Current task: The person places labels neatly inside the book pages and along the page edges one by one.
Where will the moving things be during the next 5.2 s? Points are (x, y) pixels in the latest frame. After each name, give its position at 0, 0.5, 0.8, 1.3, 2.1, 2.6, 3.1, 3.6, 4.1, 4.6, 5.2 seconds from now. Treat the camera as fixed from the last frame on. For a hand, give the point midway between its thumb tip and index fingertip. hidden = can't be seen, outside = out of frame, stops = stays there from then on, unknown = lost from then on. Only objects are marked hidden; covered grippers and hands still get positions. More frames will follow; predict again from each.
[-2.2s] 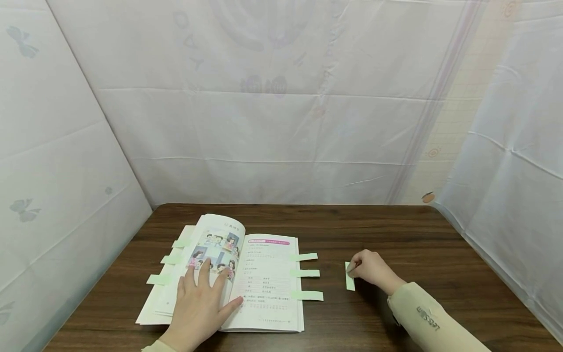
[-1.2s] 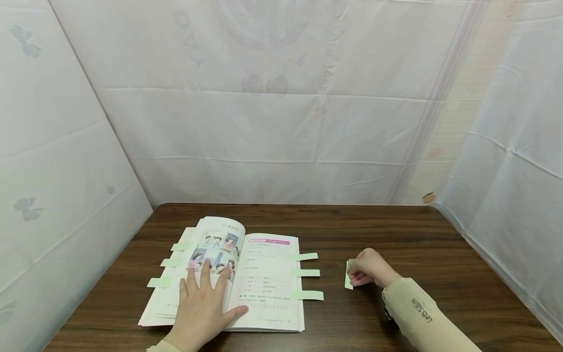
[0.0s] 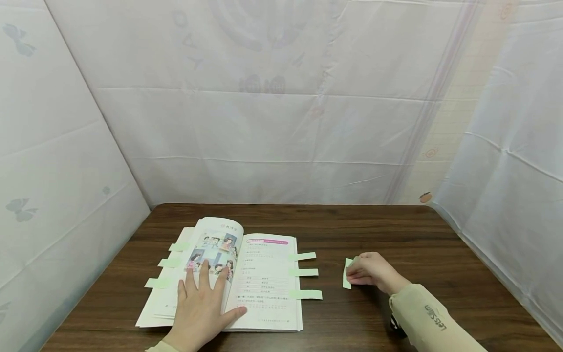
light green sticky label: (347, 273) (347, 273) (346, 271) (347, 272) (347, 272) (347, 272) (348, 271) (347, 263) (338, 263) (332, 261) (331, 261)
right hand: (342, 272) (342, 272) (346, 269) (351, 269) (355, 271) (353, 270) (352, 267) (347, 262) (336, 265) (329, 266) (325, 267)

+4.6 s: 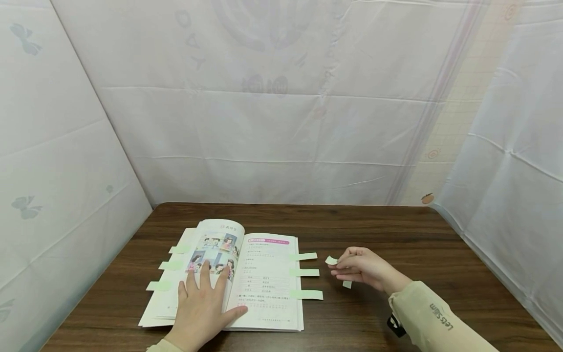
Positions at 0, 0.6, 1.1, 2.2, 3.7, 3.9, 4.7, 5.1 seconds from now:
light green sticky label: (333, 261) (332, 260) (330, 257) (325, 245) (306, 240) (304, 243) (300, 246) (299, 248)
right hand: (330, 265) (326, 266) (322, 264) (314, 243) (294, 237) (292, 239) (285, 242) (284, 243)

